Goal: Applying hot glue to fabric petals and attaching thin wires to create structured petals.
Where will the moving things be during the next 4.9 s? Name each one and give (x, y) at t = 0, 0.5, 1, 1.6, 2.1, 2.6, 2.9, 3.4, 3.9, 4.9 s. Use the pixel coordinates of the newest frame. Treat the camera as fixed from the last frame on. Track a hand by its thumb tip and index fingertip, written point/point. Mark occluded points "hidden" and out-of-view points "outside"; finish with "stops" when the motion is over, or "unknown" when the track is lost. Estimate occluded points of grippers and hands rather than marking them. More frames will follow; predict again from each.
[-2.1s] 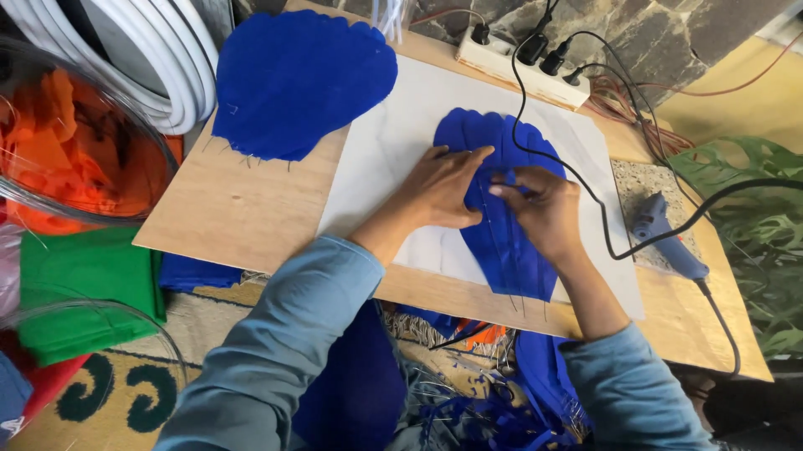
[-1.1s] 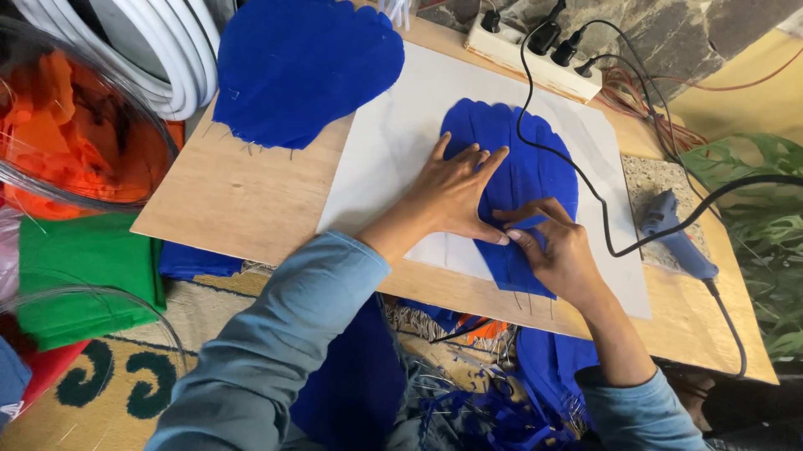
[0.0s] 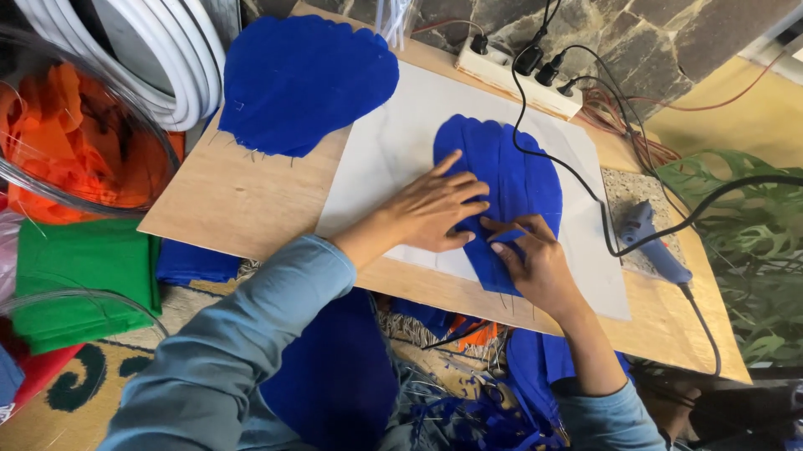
blue hot glue gun: (650, 242) (650, 242) (650, 242) (650, 242) (650, 242) (650, 242) (650, 242) (650, 242) (650, 242) (648, 312)
thin blue fabric strip: (501, 234) (511, 236) (498, 237) (497, 216) (496, 220) (497, 224) (509, 226) hidden hidden hidden
left hand: (471, 235)/(484, 208) (468, 228)/(484, 215) (490, 241)/(484, 227) (490, 224)/(467, 229) (491, 227)/(467, 232) (493, 233)/(474, 228) (493, 241)/(474, 229) (495, 244)/(475, 231) (484, 222)/(481, 229) (490, 217)/(494, 204)
right hand: (492, 245)/(501, 251) (502, 239)/(507, 239) (502, 235)/(503, 236) (525, 296)/(518, 281) (500, 298)/(499, 286) (495, 299)/(494, 288) (498, 301)/(495, 288) (503, 299)/(499, 281) (638, 270)/(658, 248) (637, 343)/(658, 323)

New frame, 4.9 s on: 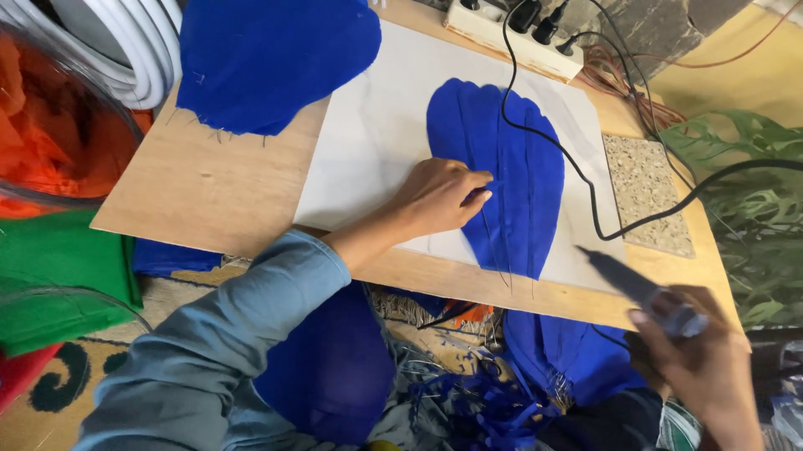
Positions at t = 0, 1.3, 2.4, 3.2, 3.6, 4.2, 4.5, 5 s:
blue hot glue gun: (650, 296) (535, 240) (524, 239) (527, 248) (540, 256) (557, 270) (579, 278) (556, 262)
left hand: (482, 193)/(487, 180) (481, 204)/(482, 201) (478, 205)/(484, 201) (480, 202)/(485, 200) (485, 194)/(485, 194) (470, 213)/(467, 208) (494, 249)/(475, 210) (500, 258)/(480, 208)
right hand: (635, 323)/(658, 301) (553, 262)/(574, 253) (548, 261)/(568, 246) (546, 270)/(563, 248) (551, 277)/(563, 263) (562, 286)/(565, 286) (566, 288)/(564, 288) (548, 275)/(565, 262)

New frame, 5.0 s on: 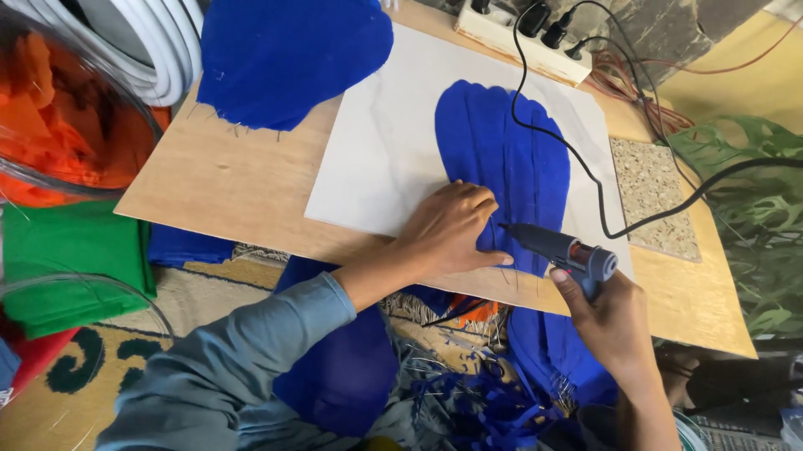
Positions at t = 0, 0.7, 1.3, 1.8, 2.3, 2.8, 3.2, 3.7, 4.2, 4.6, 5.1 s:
blue hot glue gun: (568, 254) (567, 250) (568, 250) (571, 252) (569, 252) (570, 252) (572, 252) (573, 253) (594, 256) (582, 272) (577, 265)
left hand: (509, 256)/(489, 207) (509, 259)/(484, 216) (510, 259)/(484, 221) (510, 259)/(486, 219) (512, 260)/(487, 219) (511, 260)/(486, 223) (511, 262)/(486, 223) (512, 261)/(486, 224) (516, 274)/(485, 224) (516, 281)/(487, 221) (516, 282)/(485, 221)
right hand: (557, 274)/(573, 262) (556, 270)/(575, 256) (559, 270)/(580, 260) (561, 272)/(584, 260) (561, 273)/(584, 283) (558, 273)/(583, 257) (561, 274)/(584, 269) (562, 275)/(586, 265) (583, 277)/(588, 274) (572, 294)/(595, 299) (569, 287)/(599, 299)

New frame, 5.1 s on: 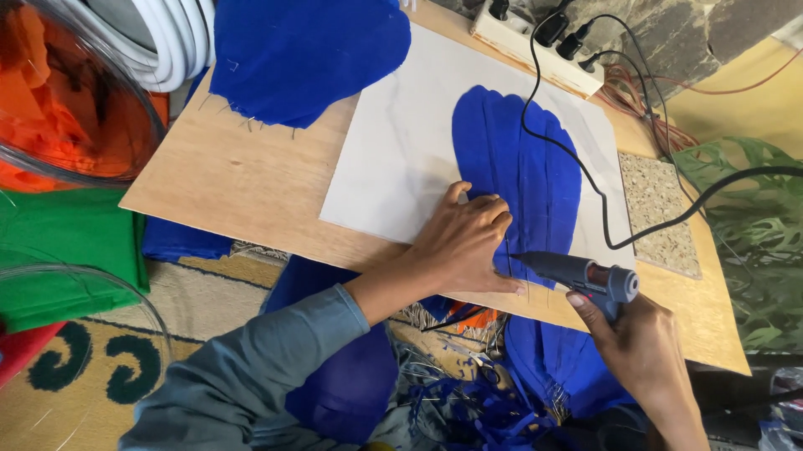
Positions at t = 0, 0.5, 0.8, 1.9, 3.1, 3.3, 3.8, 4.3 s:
blue hot glue gun: (585, 277) (583, 277) (586, 276) (585, 276) (603, 289) (594, 292) stops
right hand: (576, 299)/(604, 311) (573, 299)/(597, 297) (576, 297)/(597, 281) (574, 297)/(599, 281) (592, 309)/(610, 303) (584, 315)/(601, 301) stops

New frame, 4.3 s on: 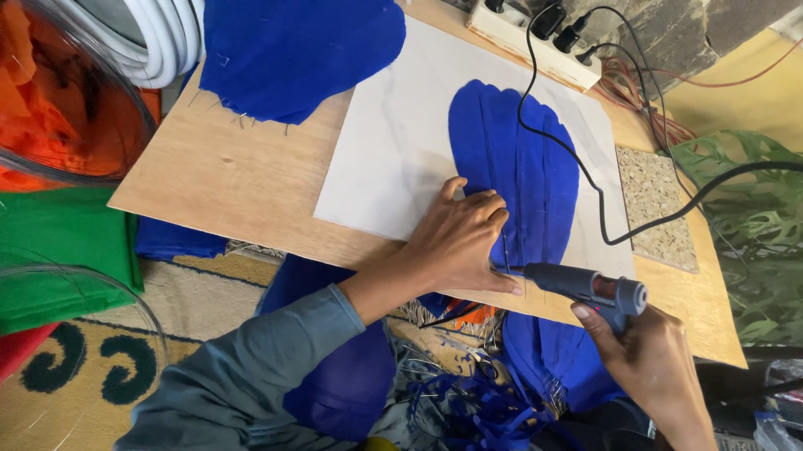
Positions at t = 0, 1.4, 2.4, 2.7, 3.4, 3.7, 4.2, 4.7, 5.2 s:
blue hot glue gun: (590, 287) (577, 331) (657, 244) stops
thin blue fabric strip: hidden hidden hidden hidden (516, 209) (518, 225) (511, 240) (506, 245) (507, 251)
left hand: (517, 291)/(498, 221) (519, 291)/(498, 212) (512, 284)/(517, 194) (511, 285)/(515, 193) (508, 286)/(526, 170) (508, 286)/(524, 169) (509, 287)/(522, 168) (511, 287)/(509, 217) (510, 283)/(506, 222)
right hand: (581, 310)/(599, 293) (589, 350)/(613, 322) (531, 232)/(545, 197) (503, 211)/(524, 160) (511, 208)/(511, 197) (520, 235)/(523, 228) (515, 242)/(510, 241) (516, 250)/(507, 252) (516, 262)/(508, 262)

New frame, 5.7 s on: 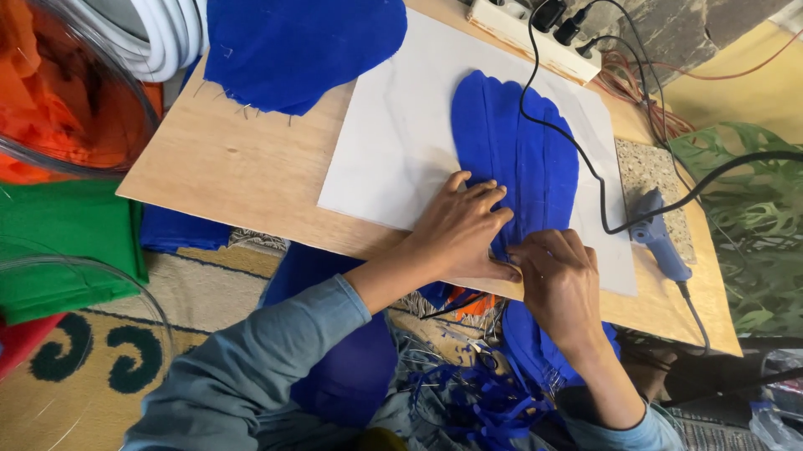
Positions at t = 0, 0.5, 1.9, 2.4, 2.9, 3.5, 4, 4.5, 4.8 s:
blue fabric petal with wire ribs: (518, 167) (518, 167) (516, 160) (507, 154) (495, 178) stops
left hand: (514, 270)/(509, 213) (498, 286)/(505, 214) (493, 296)/(508, 243) (497, 307)/(513, 249) (512, 185)/(519, 152) (500, 186)/(514, 154) stops
right hand: (518, 253)/(512, 254) (546, 267)/(504, 255) (562, 289)/(535, 244) (562, 284)/(530, 247) (560, 255)/(563, 216) (537, 266)/(542, 227) (541, 211)/(537, 192) (581, 275)/(574, 265) (632, 424)/(633, 350)

